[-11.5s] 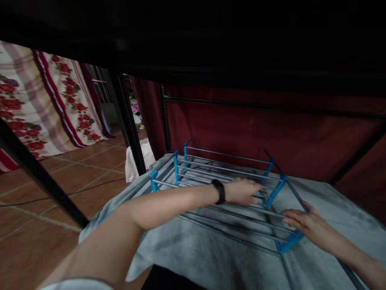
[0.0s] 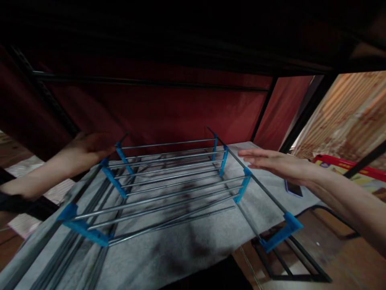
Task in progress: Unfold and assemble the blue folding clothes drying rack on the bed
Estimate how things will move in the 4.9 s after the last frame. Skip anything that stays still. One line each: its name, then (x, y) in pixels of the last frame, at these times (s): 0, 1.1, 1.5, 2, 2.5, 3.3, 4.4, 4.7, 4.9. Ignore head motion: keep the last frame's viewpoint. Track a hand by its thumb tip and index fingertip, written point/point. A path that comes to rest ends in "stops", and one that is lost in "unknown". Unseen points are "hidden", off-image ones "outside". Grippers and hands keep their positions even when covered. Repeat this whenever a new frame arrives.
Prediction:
metal drying rack with blue brackets: (175, 193) (184, 191) (182, 188) (181, 189) (183, 192) (183, 192) (180, 193) (180, 190) (179, 189)
left hand: (114, 151)/(108, 141) (127, 260)/(127, 260) (107, 249)/(95, 243) (104, 243)/(103, 236) (109, 246)/(109, 238) (110, 246)/(110, 240) (143, 245)/(143, 227) (151, 227)/(162, 214) (150, 230)/(163, 216)
right hand: (248, 161)/(239, 154) (185, 225)/(174, 223) (181, 219)/(174, 216) (180, 219)/(174, 215) (181, 221)/(177, 218) (181, 221)/(175, 217) (175, 219)/(174, 215) (175, 219)/(173, 213) (202, 214)/(196, 209)

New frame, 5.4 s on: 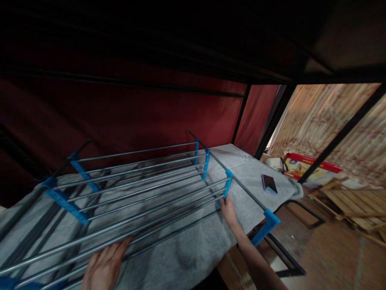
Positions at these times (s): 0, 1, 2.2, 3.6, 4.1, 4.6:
left hand: (114, 259)/(130, 239) (110, 257)/(126, 241) (112, 256)/(125, 242) (118, 251)/(127, 237) (150, 251)/(158, 240) (142, 252)/(159, 236)
right hand: (221, 199)/(219, 196) (218, 200)/(218, 200) (217, 201)/(217, 199) (220, 214)/(216, 206) (217, 205)/(217, 208) (217, 206)/(218, 210)

